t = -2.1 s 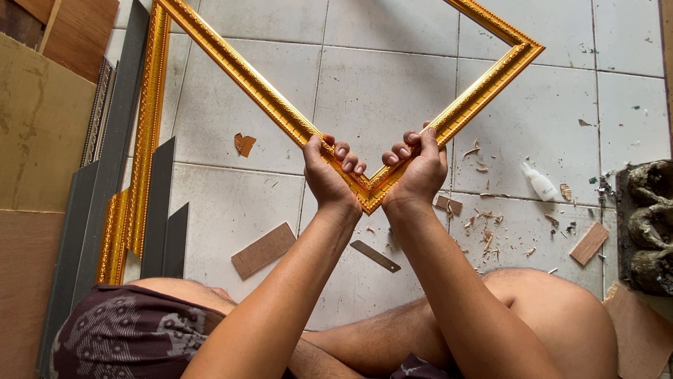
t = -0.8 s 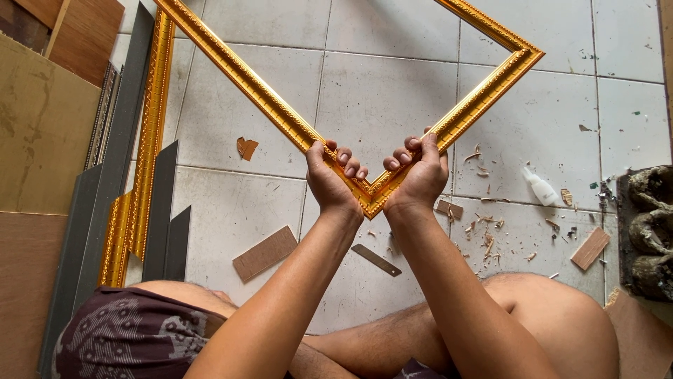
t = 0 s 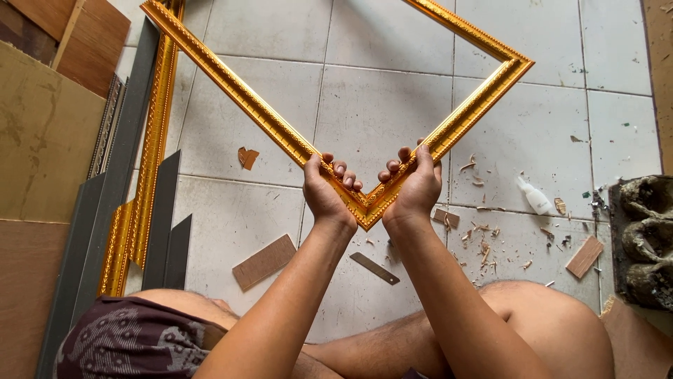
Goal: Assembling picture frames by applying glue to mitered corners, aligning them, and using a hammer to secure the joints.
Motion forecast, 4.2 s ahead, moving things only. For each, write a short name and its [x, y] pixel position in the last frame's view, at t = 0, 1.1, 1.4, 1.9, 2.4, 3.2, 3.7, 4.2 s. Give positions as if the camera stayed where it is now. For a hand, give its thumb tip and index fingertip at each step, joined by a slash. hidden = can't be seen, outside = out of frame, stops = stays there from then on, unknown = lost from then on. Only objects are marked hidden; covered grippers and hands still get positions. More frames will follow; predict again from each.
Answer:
ornate gold picture frame: [338, 44] [320, 42] [324, 39] [320, 38] [316, 39] [313, 38] [313, 37] [323, 37]
left hand: [318, 154]/[328, 156] [305, 155]/[326, 157] [302, 152]/[323, 153] [301, 152]/[322, 155] [300, 153]/[320, 155] [299, 152]/[321, 154] [298, 151]/[320, 154] [308, 152]/[336, 154]
right hand: [423, 148]/[421, 143] [382, 217]/[377, 199] [378, 241]/[376, 203] [420, 197]/[390, 201] [385, 208]/[390, 195] [420, 196]/[384, 206] [414, 194]/[370, 209] [413, 179]/[383, 176]

